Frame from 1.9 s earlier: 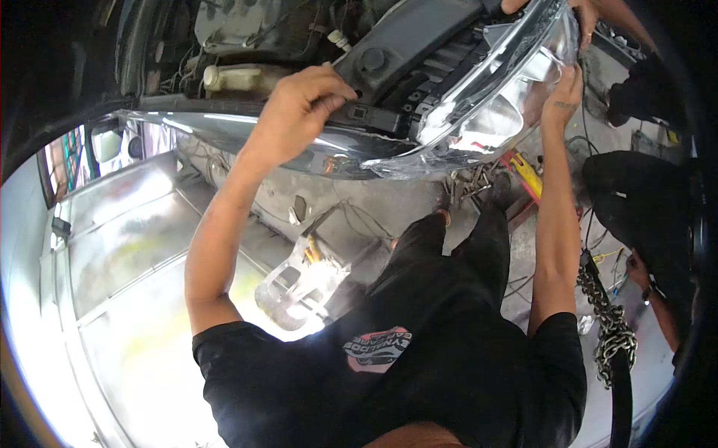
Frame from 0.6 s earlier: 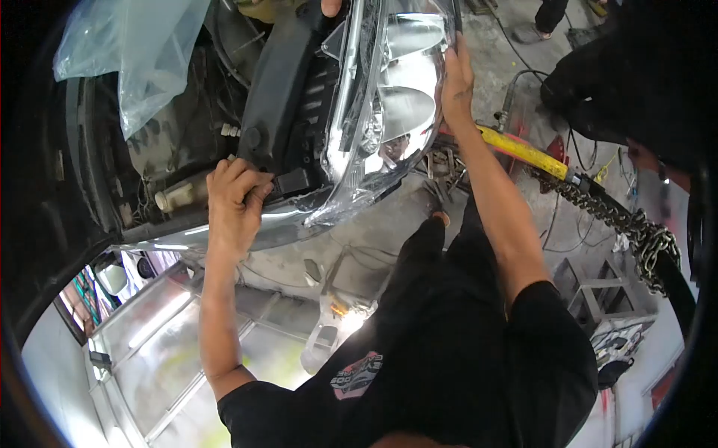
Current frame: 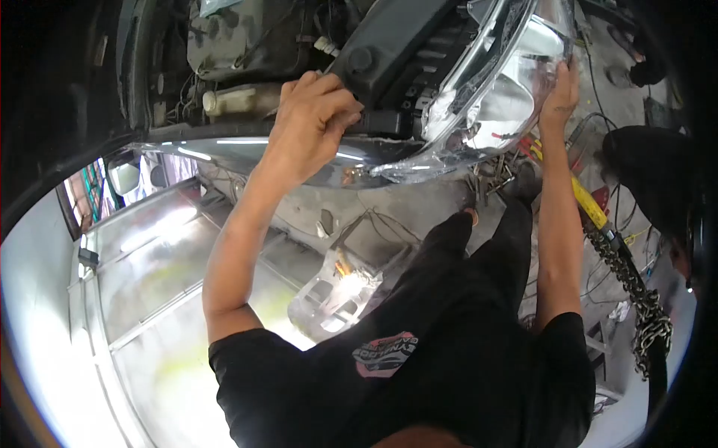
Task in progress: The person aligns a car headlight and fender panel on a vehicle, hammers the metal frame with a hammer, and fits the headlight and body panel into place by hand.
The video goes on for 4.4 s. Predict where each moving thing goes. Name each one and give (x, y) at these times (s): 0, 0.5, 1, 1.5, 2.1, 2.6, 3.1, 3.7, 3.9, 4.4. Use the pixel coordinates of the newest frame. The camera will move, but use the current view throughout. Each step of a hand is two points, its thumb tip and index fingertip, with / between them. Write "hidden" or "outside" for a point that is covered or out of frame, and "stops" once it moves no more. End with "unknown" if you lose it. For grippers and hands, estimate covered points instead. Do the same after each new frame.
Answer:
plastic-wrapped car headlight: (501, 95) (498, 82) (502, 93) (485, 106) (411, 185) (422, 193) (429, 191) (442, 169) stops
left hand: (353, 115)/(354, 108) (350, 110)/(359, 102) (349, 118)/(357, 108) (337, 131)/(341, 119) (404, 194)/(385, 181) (376, 178)/(372, 179) (418, 194)/(414, 187) (422, 164)/(445, 138) (418, 170)/(446, 139) (434, 161)/(445, 134)
right hand: (563, 65)/(565, 52) (561, 61)/(566, 49) (602, 61)/(601, 51) (566, 36)/(563, 26) (558, 22)/(540, 14) (556, 21)/(540, 21) (555, 21)/(533, 21) (558, 22)/(538, 24) (560, 25)/(542, 27) (559, 24)/(545, 28)

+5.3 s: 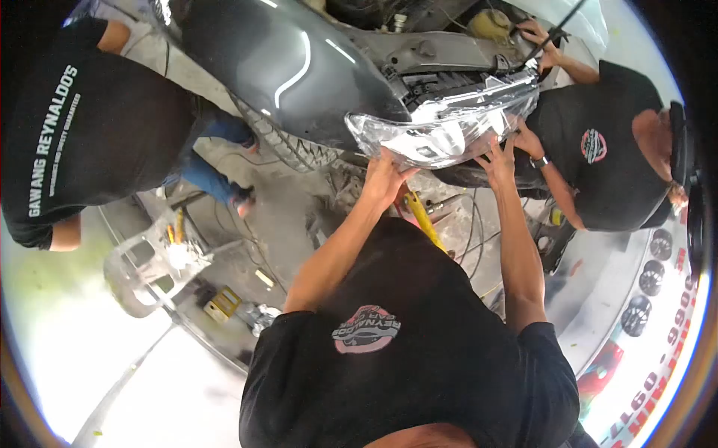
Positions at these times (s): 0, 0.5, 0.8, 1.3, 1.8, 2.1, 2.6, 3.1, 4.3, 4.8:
plastic-wrapped car headlight: (451, 129) (471, 133) (453, 133) (444, 133) (441, 135) (441, 137) (440, 140) hidden (421, 74) (427, 74)
left hand: (384, 141)/(401, 136) (400, 118)/(400, 116) (395, 61)/(394, 59) (398, 62)/(399, 60) (402, 125)/(411, 125) (330, 288)/(333, 281) (417, 123)/(425, 97) unknown

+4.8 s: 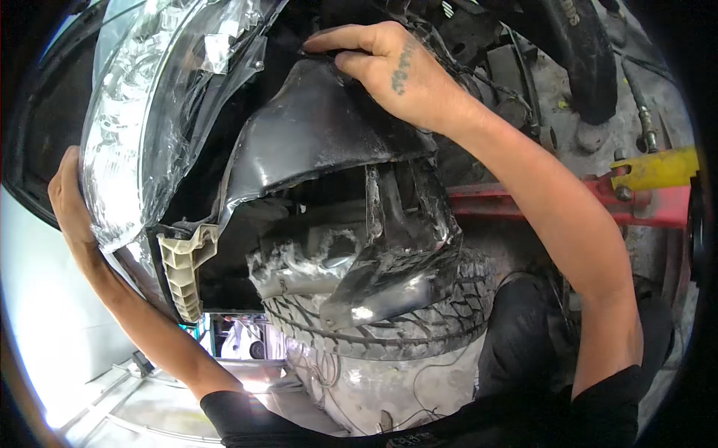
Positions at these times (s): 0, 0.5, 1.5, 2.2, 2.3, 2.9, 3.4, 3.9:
plastic-wrapped car headlight: (163, 101) (164, 99) (153, 112) (149, 106) (145, 101) (153, 101) (150, 84) (138, 114)
left hand: (73, 149)/(90, 154) (76, 151)/(85, 160) (79, 146)/(93, 139) (74, 141)/(93, 130) (70, 137)/(93, 127) (79, 130)/(95, 109) (75, 138)/(90, 114) (52, 151)/(66, 114)
right hand: (347, 54)/(315, 42) (329, 22)/(311, 7) outside outside outside outside unknown

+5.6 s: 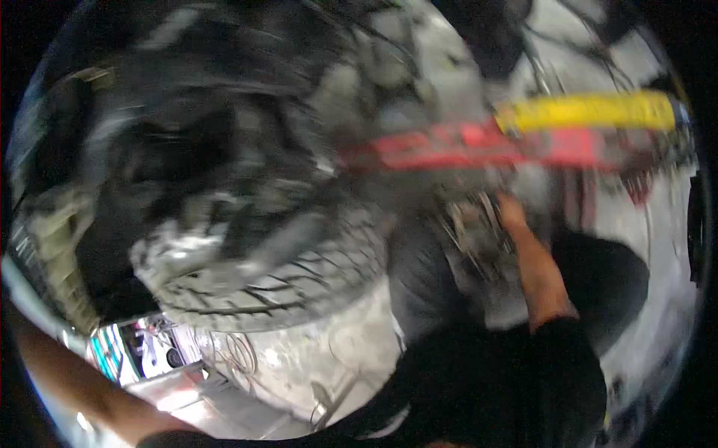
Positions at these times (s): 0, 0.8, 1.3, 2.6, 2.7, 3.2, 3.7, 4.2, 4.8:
metal hammer: hidden (451, 218) (392, 31) outside outside outside outside outside outside
right hand: (500, 202)/(498, 192) (443, 212)/(446, 207) (400, 71)/(400, 25) (263, 3)/outside outside outside (286, 10)/outside outside (291, 13)/outside

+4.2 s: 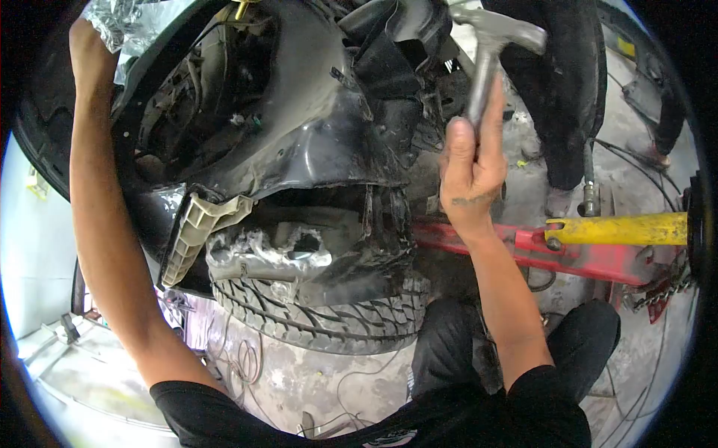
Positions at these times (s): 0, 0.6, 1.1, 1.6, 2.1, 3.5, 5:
plastic-wrapped car headlight: (123, 20) (118, 19) outside outside (218, 0) (213, 21) (212, 54)
metal hammer: (482, 76) (409, 90) (491, 298) hidden hidden hidden hidden
left hand: (117, 6)/outside (120, 10)/outside outside outside (113, 24)/(120, 16) (70, 163)/(78, 136) (106, 67)/(122, 56)
right hand: (454, 121)/(487, 78) (416, 136)/(427, 89) (490, 310)/(498, 301) (472, 272)/(477, 269) outside (279, 10)/(280, 7) (280, 50)/(275, 46)

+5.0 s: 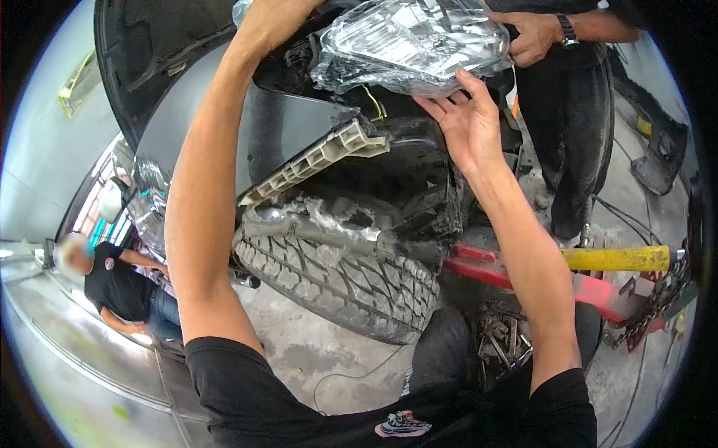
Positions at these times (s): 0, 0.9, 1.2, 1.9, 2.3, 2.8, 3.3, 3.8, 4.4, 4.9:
plastic-wrapped car headlight: (413, 45) (411, 37) (406, 39) (393, 40) (384, 55) (379, 73) (376, 71) (383, 45) (372, 57) (379, 60)
left hand: outside (300, 8)/outside (281, 91)/(300, 78) (307, 4)/(304, 3) (313, 9)/(304, 9) (308, 6)/(297, 14) (302, 8)/(295, 14) (295, 10)/(290, 10) (296, 3)/(283, 10) (291, 0)/(278, 7)
right hand: (467, 70)/(446, 62) (457, 55)/(441, 54) (454, 57)/(443, 57) (447, 54)/(427, 54) (434, 64)/(416, 57) (439, 88)/(423, 97) (465, 90)/(467, 99) (476, 57)/(463, 56) (467, 62)/(456, 62) (486, 72)/(469, 73)

